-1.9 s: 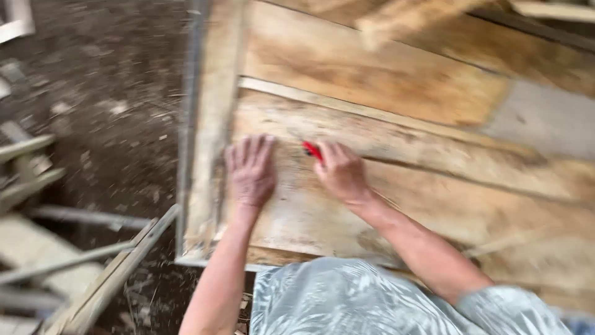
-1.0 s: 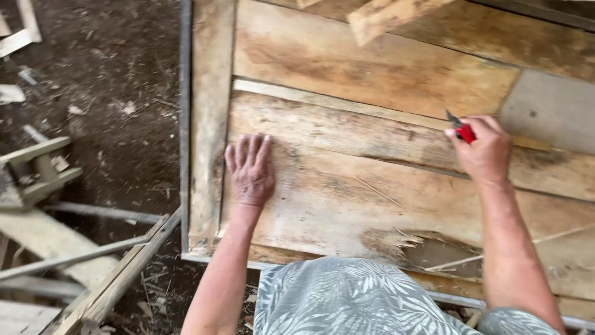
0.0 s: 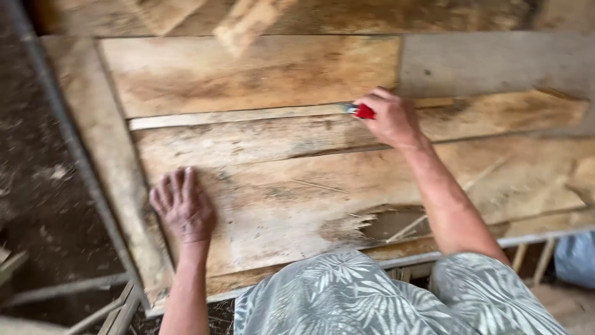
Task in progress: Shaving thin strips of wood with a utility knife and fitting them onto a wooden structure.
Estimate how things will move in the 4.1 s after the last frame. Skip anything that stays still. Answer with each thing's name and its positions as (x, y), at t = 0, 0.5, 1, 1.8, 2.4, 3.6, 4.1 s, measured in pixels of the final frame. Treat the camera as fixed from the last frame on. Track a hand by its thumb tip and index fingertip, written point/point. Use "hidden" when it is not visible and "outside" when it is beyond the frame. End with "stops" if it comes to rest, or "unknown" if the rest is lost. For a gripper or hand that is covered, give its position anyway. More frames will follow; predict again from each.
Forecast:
red utility knife: (363, 111) (362, 108) (360, 110) (363, 114) (322, 124) (209, 125) (202, 126)
long narrow wood strip: (293, 112) (299, 112) (301, 112) (292, 116) (256, 126) (224, 124) (218, 124)
left hand: (196, 191)/(192, 168) (192, 188)/(186, 169) (192, 190)/(185, 171) (194, 151)/(161, 116) (184, 144)/(172, 124) (181, 143)/(165, 124) (180, 145)/(153, 127)
right hand: (359, 116)/(357, 107) (354, 119)/(358, 103) (353, 121)/(354, 104) (358, 129)/(357, 108) (317, 138)/(308, 114) (227, 129)/(197, 118) (221, 131)/(188, 117)

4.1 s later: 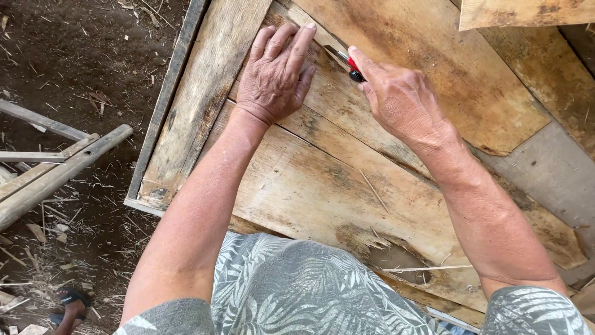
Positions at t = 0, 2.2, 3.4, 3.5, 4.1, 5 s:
red utility knife: (353, 67) (389, 99) (416, 123) (421, 126) (428, 131) (446, 148)
long narrow wood strip: (377, 79) (374, 82) (389, 95) (392, 97) (394, 100) (403, 104)
left hand: (313, 67)/(313, 28) (308, 65)/(308, 59) (272, 107)/(271, 103) (272, 109)/(272, 105) (275, 113)/(273, 109) (273, 112)/(271, 110)
right hand: (364, 86)/(353, 48) (403, 117)/(391, 84) (425, 139)/(420, 111) (433, 140)/(424, 115) (440, 145)/(431, 124) (456, 164)/(445, 139)

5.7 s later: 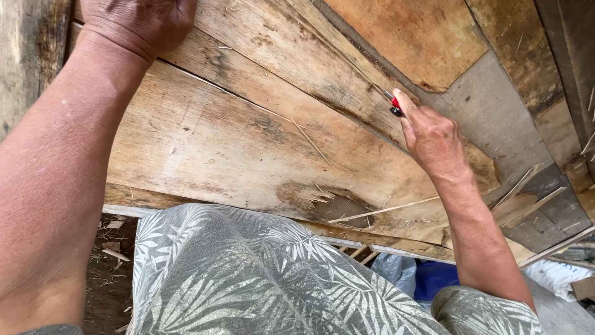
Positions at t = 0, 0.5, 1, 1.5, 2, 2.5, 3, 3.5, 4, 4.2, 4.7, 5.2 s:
red utility knife: (395, 103) (408, 115) (414, 148) (374, 127) (437, 223) (413, 127) (429, 112) (430, 101) (421, 102) (419, 103) stops
long narrow wood strip: (344, 47) (352, 55) (358, 59) (353, 57) (367, 66) (357, 64) (354, 60) (372, 54) (362, 49) stops
long thin wood shaving: hidden hidden (360, 112) (348, 111) (466, 259) (469, 253) (471, 248) (474, 242) stops
left hand: (174, 54)/(170, 51) outside outside outside outside outside outside outside outside outside outside outside
right hand: (406, 122)/(395, 94) (416, 132)/(408, 108) (408, 143)/(415, 133) (378, 126)/(385, 125) (427, 207)/(433, 212) (410, 117)/(418, 110) (414, 113)/(418, 107) (422, 94)/(427, 105) (421, 105)/(425, 99) (418, 104)/(422, 100) (415, 105)/(422, 97) (413, 109)/(422, 98)

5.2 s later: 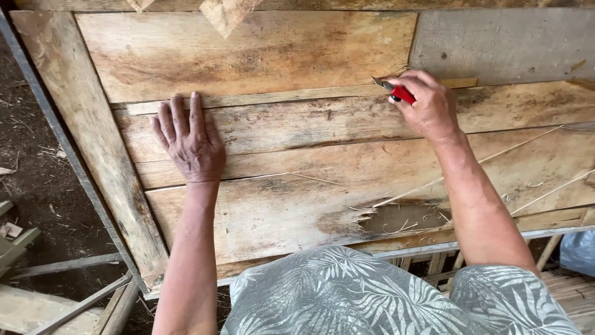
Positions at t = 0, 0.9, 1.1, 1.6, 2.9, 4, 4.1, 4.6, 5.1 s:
red utility knife: (400, 93) (417, 126) (399, 130) (365, 113) (365, 116) (329, 134) (329, 134) (332, 135) (322, 134)
long narrow wood strip: (307, 94) (284, 135) (273, 139) (251, 123) (255, 133) (264, 136) stops
left hand: (208, 115)/(197, 93) (176, 118)/(186, 116) (165, 139)/(164, 144) (285, 152)/(288, 129) (301, 149)/(291, 125) (298, 150)/(298, 133) stops
right hand: (397, 98)/(395, 86) (404, 149)/(398, 138) (387, 149)/(387, 139) (368, 124)/(366, 117) (367, 118)/(364, 113) (334, 140)/(327, 122) (334, 141)/(327, 121) (336, 141)/(329, 121) (328, 140)/(322, 122)

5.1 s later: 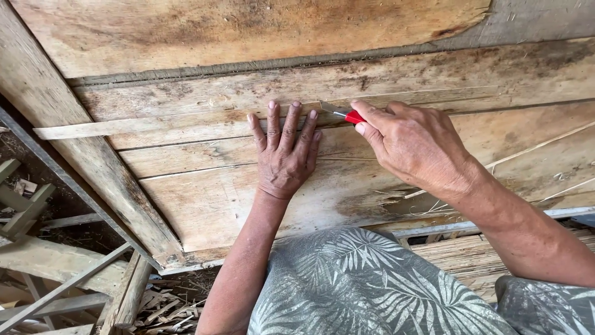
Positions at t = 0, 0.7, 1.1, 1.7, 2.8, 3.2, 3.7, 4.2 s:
red utility knife: (353, 117) (370, 115) (383, 112) (401, 111) (445, 110) (467, 110) (484, 108) (517, 109)
long narrow wood strip: (271, 114) (272, 112) (272, 111) (276, 111) (286, 115) (292, 112) (296, 112) (303, 113)
short curved wood shaving: hidden hidden hidden hidden hidden (372, 93) (367, 79) (411, 51)
right hand: (361, 126)/(354, 100) (377, 125)/(372, 98) (389, 124)/(384, 96) (408, 123)/(403, 96) (457, 124)/(449, 94) (482, 122)/(471, 93) (502, 119)/(489, 92) (527, 120)/(522, 93)

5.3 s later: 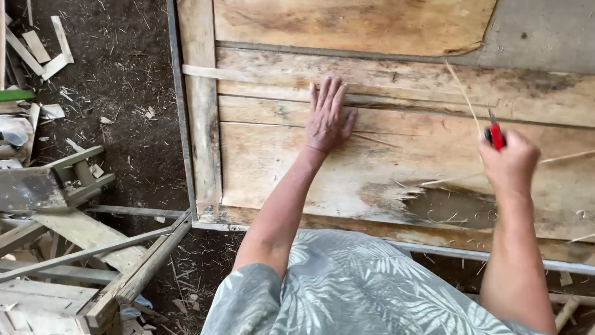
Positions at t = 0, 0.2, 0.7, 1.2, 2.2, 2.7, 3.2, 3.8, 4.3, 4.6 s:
red utility knife: (496, 135) (512, 242) (422, 138) (405, 92) (457, 56) (453, 54) (463, 67) (464, 61) (466, 64) (455, 58)
long narrow wood strip: (335, 85) (338, 86) (340, 85) (340, 89) (380, 55) (386, 51) (372, 61) (364, 64) (365, 67) (360, 61)
short curved wood shaving: (467, 100) (497, 200) (530, 221) (530, 221) hidden hidden hidden hidden hidden hidden
left hand: (357, 111)/(347, 85) (358, 114)/(348, 84) (317, 104)/(321, 78) (303, 83)/(310, 83) (254, 62)/(240, 42) (252, 64)/(239, 42) (254, 68)/(234, 46) (251, 65)/(231, 47) stops
right hand: (485, 137)/(493, 151) (497, 235)/(501, 250) (412, 138)/(418, 125) (398, 94)/(403, 90) (441, 63)/(455, 64) (440, 57)/(454, 58) (446, 70)/(457, 66) (444, 72)/(448, 71) (446, 76)/(450, 74) (438, 68)/(442, 63)

